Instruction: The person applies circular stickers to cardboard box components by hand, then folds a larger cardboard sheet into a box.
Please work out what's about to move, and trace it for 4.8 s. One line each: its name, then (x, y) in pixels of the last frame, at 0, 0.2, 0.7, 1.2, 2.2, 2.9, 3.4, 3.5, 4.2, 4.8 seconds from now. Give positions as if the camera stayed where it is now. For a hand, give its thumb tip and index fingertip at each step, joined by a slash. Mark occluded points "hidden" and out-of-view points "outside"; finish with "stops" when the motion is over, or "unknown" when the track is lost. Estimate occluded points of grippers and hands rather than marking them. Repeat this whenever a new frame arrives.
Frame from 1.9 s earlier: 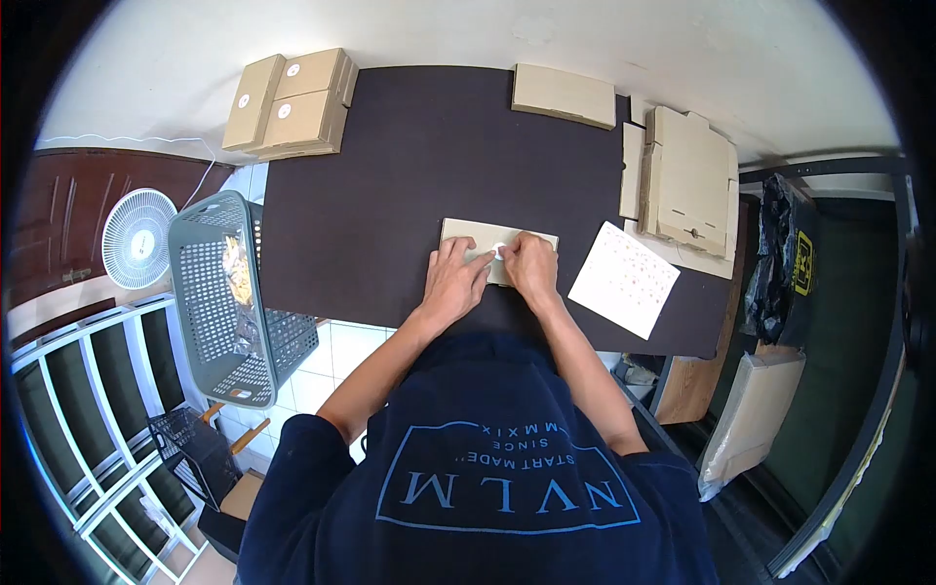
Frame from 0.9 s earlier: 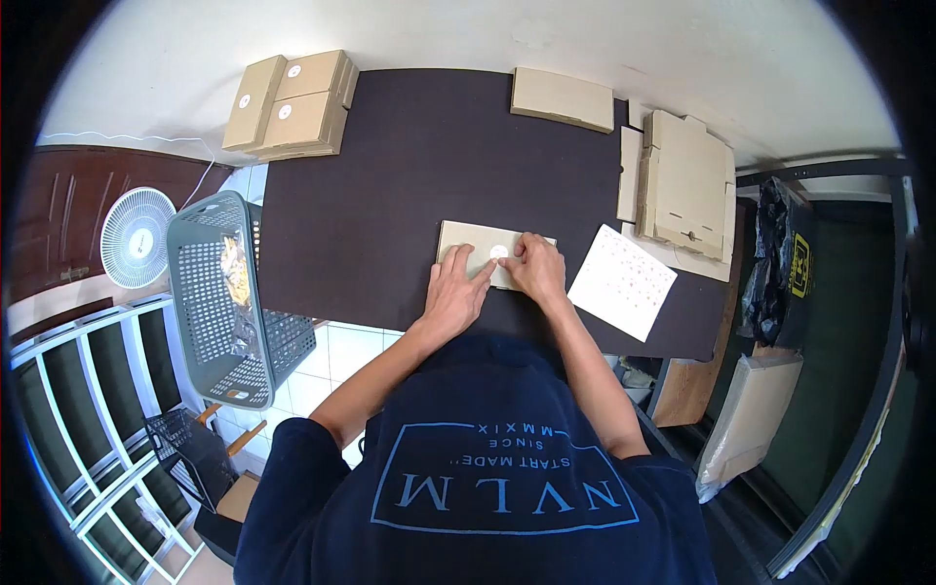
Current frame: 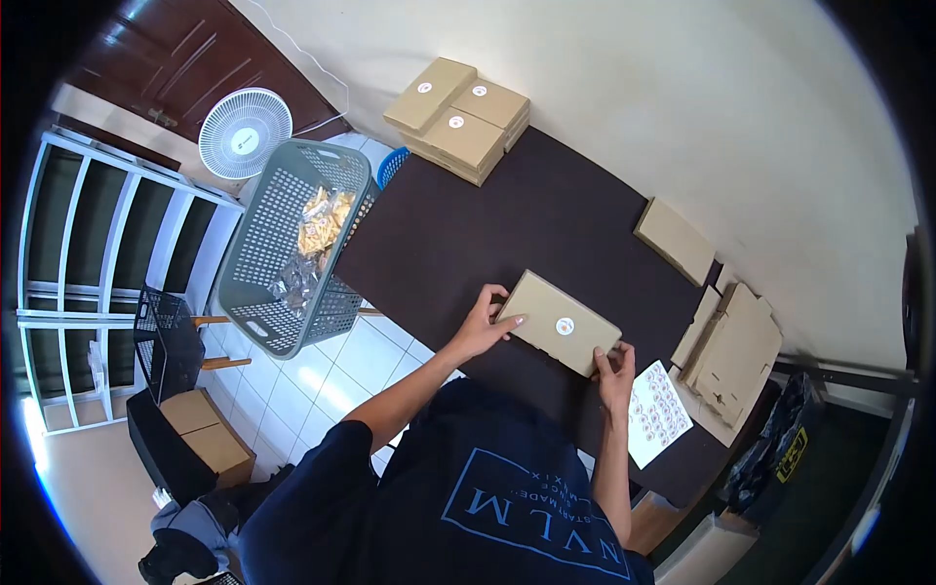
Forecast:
small closed cardboard box: (559, 323) (557, 304) (463, 121) (477, 112) stops
small closed cardboard box: (676, 240) (676, 240) (676, 240) (676, 240) (676, 240) (676, 240) (675, 243) (674, 243) (556, 332) (564, 347)
round white sticker: (565, 326) (561, 305) (463, 114) (473, 105) stops
left hand: (521, 318)/(507, 293) (511, 304)/(511, 282) (446, 142)/(442, 157) (454, 136)/(434, 144) (421, 118)/(397, 116) (461, 163)/(450, 162) (649, 238)/(635, 220) (647, 234)/(634, 218) (533, 321)/(523, 286) (540, 336)/(535, 295)
right hand: (598, 350)/(609, 344) (609, 321)/(617, 309) (615, 345)/(617, 340) (612, 358)/(615, 353) (673, 419)/(672, 416) (693, 311)/(695, 315) (691, 274)/(704, 282) (687, 277)/(698, 283) (626, 413)/(629, 412) (631, 421)/(637, 420)

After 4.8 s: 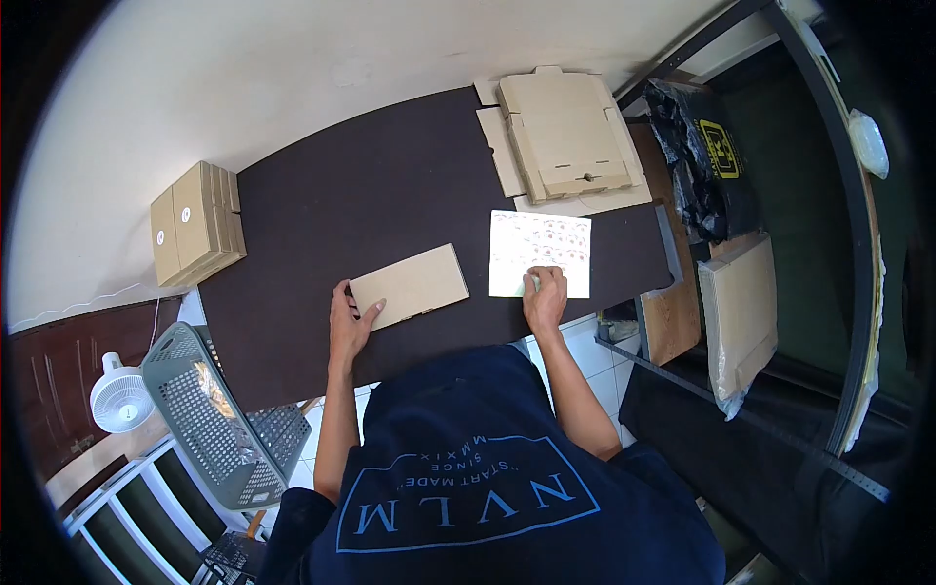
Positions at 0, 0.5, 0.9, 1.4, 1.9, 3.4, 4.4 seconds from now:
white sticker sheet: (540, 254) (527, 258) stops
left hand: (379, 303)/(345, 280) (380, 302)/(346, 280) (390, 300)/(353, 268) (396, 290)/(368, 259) (385, 298)/(362, 271) (394, 311)/(391, 294) (398, 313)/(392, 290)
right hand: (528, 277)/(532, 270) (532, 279)/(532, 278) (533, 283)/(532, 285) (533, 288)/(534, 283) (476, 275)/(481, 275) (403, 277)/(409, 264) (407, 284)/(416, 273)

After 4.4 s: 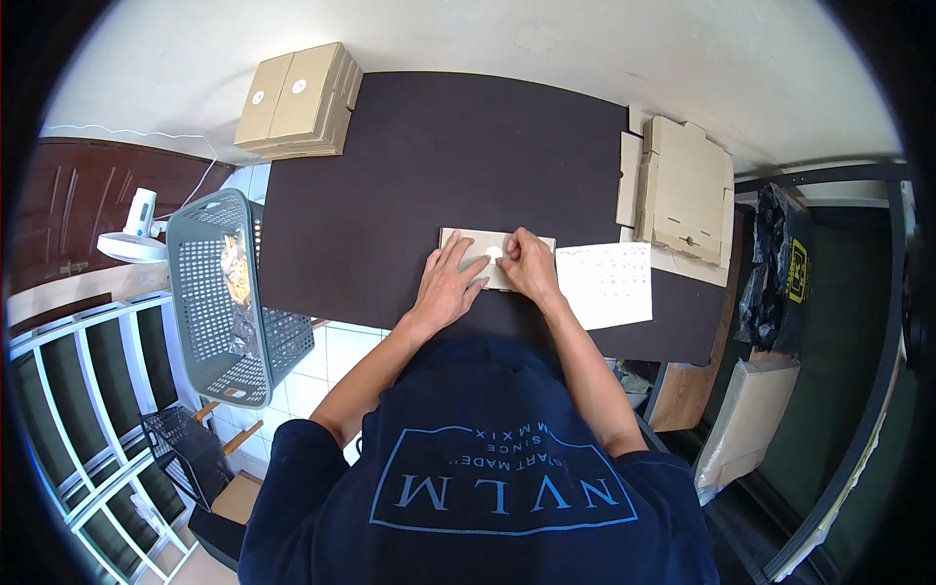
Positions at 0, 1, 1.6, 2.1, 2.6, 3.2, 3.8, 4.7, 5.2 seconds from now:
small closed cardboard box: (496, 259) (496, 260) (454, 224) (287, 97) (276, 75) (281, 68) stops
flat die-cut cardboard box blank: (689, 189) (689, 189) (689, 189) (689, 189) (689, 189) (689, 189) (682, 193) (715, 196) (553, 193)
round white sticker: (494, 254) (493, 254) (450, 220) (276, 93) (268, 71) (273, 63) stops
left hand: (483, 281)/(486, 257) (457, 268)/(450, 256) (413, 245)/(401, 234) (227, 115)/(232, 119) (236, 96)/(225, 114) (253, 84)/(253, 87) (391, 150)/(385, 145) (510, 216)/(511, 211) (476, 214)/(484, 211)
right hand: (500, 258)/(514, 251) (541, 258)/(561, 255) (518, 216)/(523, 201) (569, 242)/(566, 240) (595, 257)/(591, 259) (693, 241)/(691, 250) (723, 232)/(733, 236) (766, 232)/(771, 225) (641, 228)/(645, 213)

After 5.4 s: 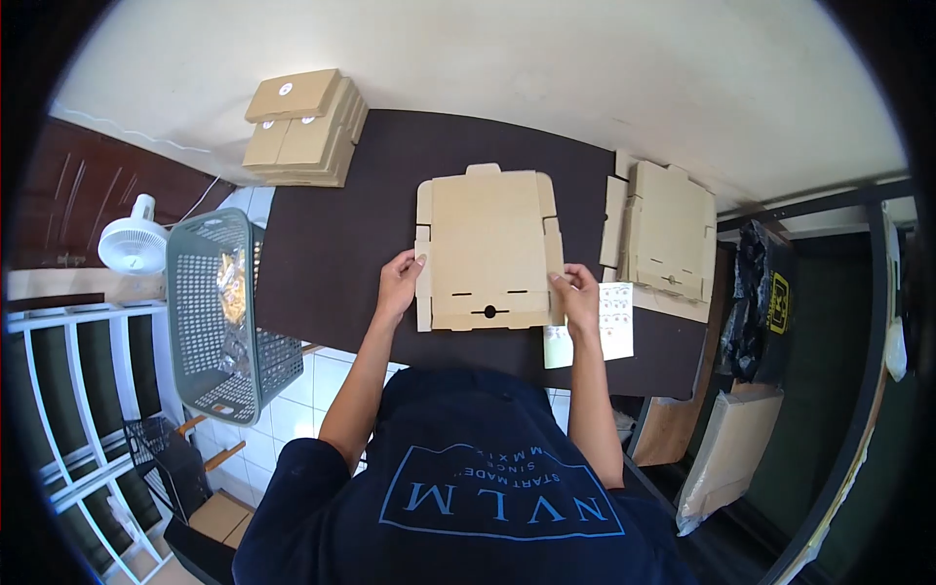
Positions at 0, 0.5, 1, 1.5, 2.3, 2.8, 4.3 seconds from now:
flat die-cut cardboard box blank: (488, 249) (465, 261) stops
left hand: (423, 257)/(427, 251) (407, 279)/(396, 267) (436, 296)/(420, 263) (446, 298)/(426, 264) (507, 262)/(517, 244) (506, 265)/(517, 244) (516, 282)/(524, 256)
right hand: (552, 275)/(557, 269) (521, 292)/(532, 287) (508, 293)/(518, 267) (487, 291)/(511, 267) (483, 302)/(509, 270) (482, 345)/(507, 315) (525, 323)/(542, 305)

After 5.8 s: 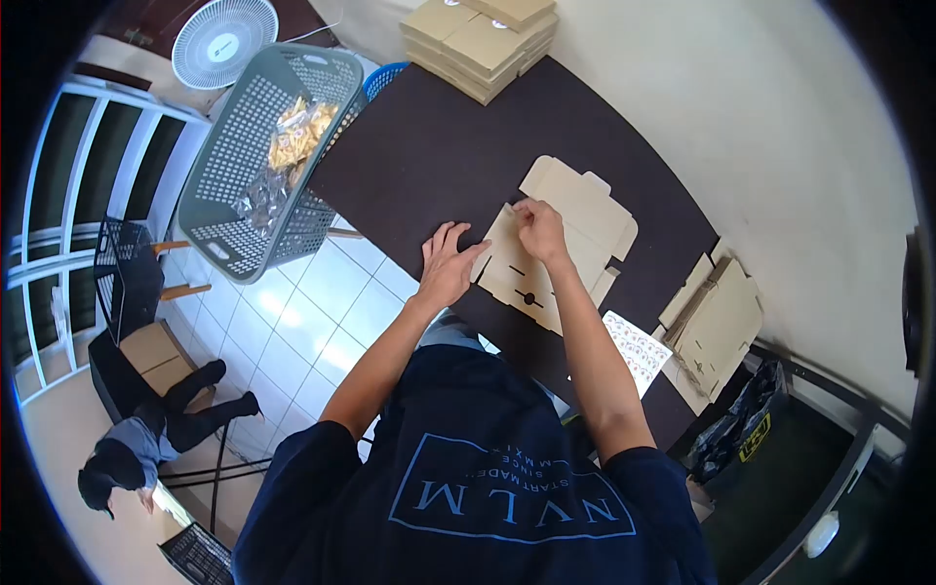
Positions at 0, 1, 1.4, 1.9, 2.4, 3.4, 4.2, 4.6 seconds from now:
left hand: (469, 259)/(484, 242) (482, 260)/(484, 238) (492, 244)/(474, 228) (520, 277)/(504, 249) (506, 277)/(503, 240) (516, 264)/(509, 220) (527, 214)/(521, 206) (535, 193)/(524, 186)
right hand: (525, 222)/(516, 199) (526, 261)/(519, 226) (535, 256)/(531, 231) (548, 332)/(556, 312) (562, 308)/(578, 291) (570, 299)/(592, 279) (584, 285)/(589, 285) (612, 258)/(617, 256)

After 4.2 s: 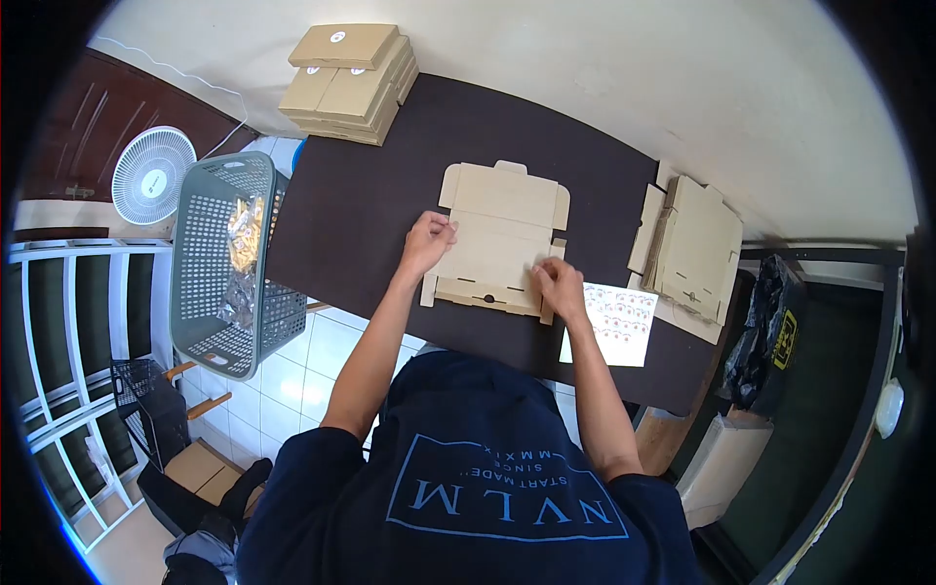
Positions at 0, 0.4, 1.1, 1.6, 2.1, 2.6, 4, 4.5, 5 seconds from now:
flat die-cut cardboard box blank: (499, 238) (499, 238) (491, 266) (493, 270) (496, 266) (499, 267) (494, 279) (497, 266) (493, 259)
left hand: (452, 226)/(446, 221) (453, 204)/(444, 201) (451, 286)/(459, 249) (482, 264)/(475, 234) (497, 245)/(497, 217) (487, 234)/(477, 202) (507, 277)/(505, 257) (508, 208)/(507, 196) (412, 300)/(427, 286)
right hand: (534, 268)/(541, 266) (551, 230)/(559, 227) (528, 269)/(532, 251) (518, 270)/(531, 244) (506, 254)/(516, 226) (522, 251)/(540, 225) (552, 249)/(557, 251) (559, 271)/(572, 266) (570, 304)/(555, 286)

